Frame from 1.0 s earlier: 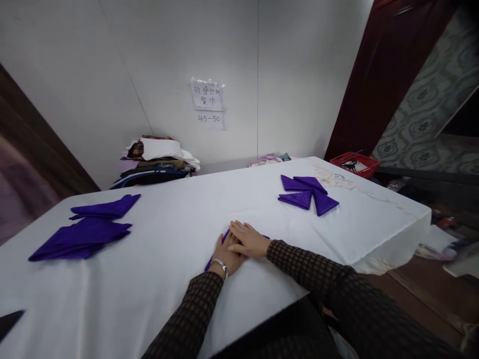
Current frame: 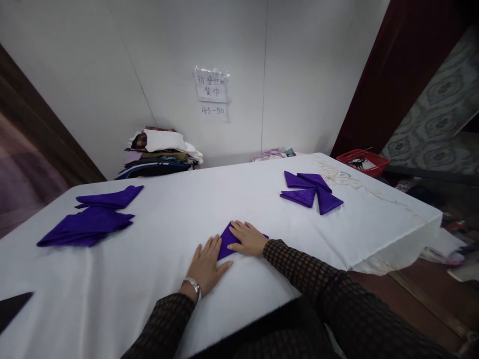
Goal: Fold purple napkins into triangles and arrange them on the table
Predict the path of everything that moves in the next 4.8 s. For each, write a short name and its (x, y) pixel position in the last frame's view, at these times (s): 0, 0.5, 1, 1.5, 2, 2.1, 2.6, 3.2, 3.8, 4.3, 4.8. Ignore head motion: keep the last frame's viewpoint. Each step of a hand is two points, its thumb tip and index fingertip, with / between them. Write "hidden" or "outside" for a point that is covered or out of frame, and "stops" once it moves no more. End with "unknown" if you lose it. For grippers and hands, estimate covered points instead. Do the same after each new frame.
left hand: (230, 261)/(222, 239) (218, 271)/(210, 251) (209, 262)/(212, 258) (205, 269)/(206, 269) (212, 264)/(212, 254) (211, 263)/(214, 257) (226, 258)/(225, 243) (245, 260)/(235, 238) (245, 247)/(235, 239) (235, 235)/(226, 227) (237, 235)/(232, 235)

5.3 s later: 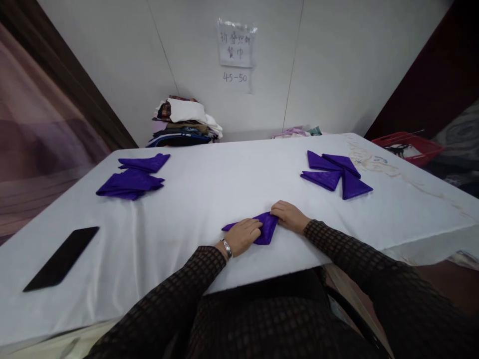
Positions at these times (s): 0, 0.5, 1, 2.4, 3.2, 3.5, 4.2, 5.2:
purple triangular folded napkin: (259, 228) (264, 232) (263, 233) (265, 236) (264, 239) (263, 237) (254, 223) (248, 217)
left hand: (255, 231)/(261, 234) (264, 258)/(269, 238) (264, 260)/(269, 243) (264, 253)/(264, 236) (264, 255)/(266, 237) (260, 237)/(262, 230) (247, 216)/(244, 216) (253, 225)/(255, 209)
right hand: (276, 216)/(269, 216) (276, 217)/(268, 210) (258, 241)/(258, 219) (279, 214)/(280, 217) (268, 231)/(264, 215) (270, 228)/(267, 212) (260, 217)/(260, 202) (239, 221)/(241, 203)

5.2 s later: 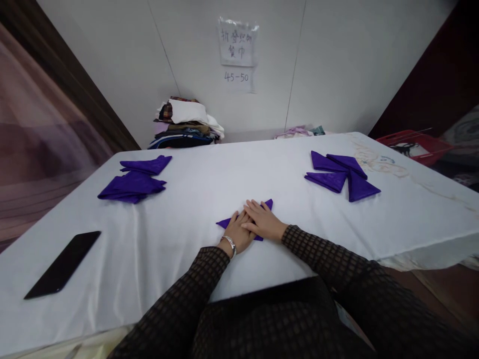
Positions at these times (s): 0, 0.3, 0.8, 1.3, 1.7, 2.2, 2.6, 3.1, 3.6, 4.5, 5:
left hand: (257, 229)/(259, 212) (261, 229)/(258, 214) (223, 226)/(221, 222) (220, 224)/(221, 227) (222, 220)/(222, 225) (224, 216)/(223, 216) (259, 232)/(253, 213) stops
right hand: (243, 225)/(244, 206) (256, 220)/(258, 203) (258, 219)/(258, 204) (258, 219)/(258, 204) (258, 219)/(258, 204) (256, 220)/(258, 204) (257, 220)/(257, 204) (281, 196)/(278, 194) (268, 201)/(270, 196) (263, 197)/(270, 206) (265, 200)/(268, 203)

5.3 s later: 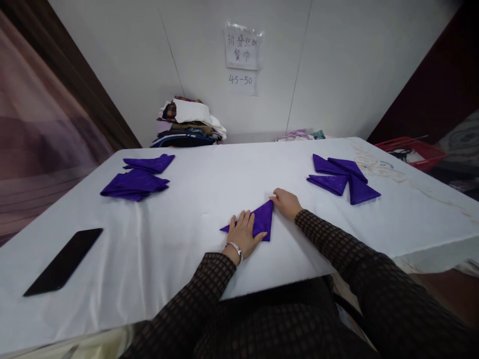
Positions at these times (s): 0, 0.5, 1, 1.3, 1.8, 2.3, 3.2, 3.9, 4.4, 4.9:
left hand: (265, 232)/(254, 214) (263, 233)/(255, 214) (264, 232)/(254, 214) (264, 232)/(255, 214) (266, 230)/(255, 213) (266, 232)/(256, 214) (229, 235)/(228, 228) (256, 234)/(252, 217) (259, 238)/(252, 218) (255, 214)/(253, 211)
right hand: (270, 198)/(271, 196) (250, 226)/(247, 208) (265, 199)/(260, 193) (273, 206)/(273, 201) (268, 221)/(271, 200) (258, 227)/(255, 208) (256, 232)/(254, 213) (256, 233)/(253, 212) (263, 213)/(260, 200) unknown

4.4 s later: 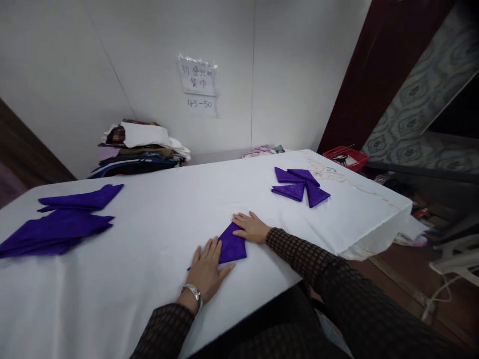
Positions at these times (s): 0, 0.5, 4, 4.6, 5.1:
purple triangular folded napkin: (231, 246) (233, 245) hidden (241, 200) (246, 202)
left hand: (231, 264)/(223, 243) (225, 238)/(223, 234) (239, 220)/(239, 224) (235, 195)/(236, 195) (243, 190)/(242, 189)

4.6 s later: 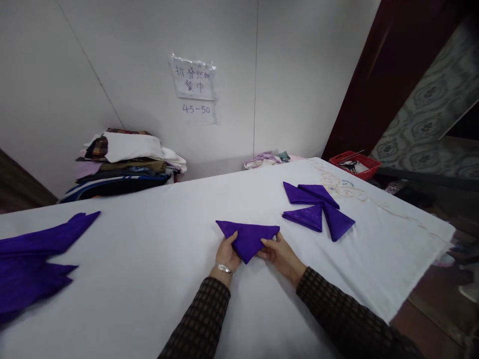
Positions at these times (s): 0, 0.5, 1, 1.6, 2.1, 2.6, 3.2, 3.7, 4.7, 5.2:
purple triangular folded napkin: (248, 238) (256, 250) (274, 196) stops
left hand: (240, 229)/(240, 226) (252, 233)/(250, 227) (253, 244)/(250, 239) (256, 248)/(256, 245) (257, 249)/(256, 246) (257, 249)/(257, 245) (252, 250)/(254, 247) (250, 257)/(252, 255) (134, 287)/(137, 280) unknown
right hand: (262, 240)/(267, 223) (271, 244)/(262, 222) (276, 196)/(273, 192) (275, 192)/(277, 190) (276, 204)/(276, 195) (265, 211)/(266, 199) (269, 219)/(270, 207) (274, 217)/(277, 209) (225, 331)/(216, 294) outside/(196, 331)

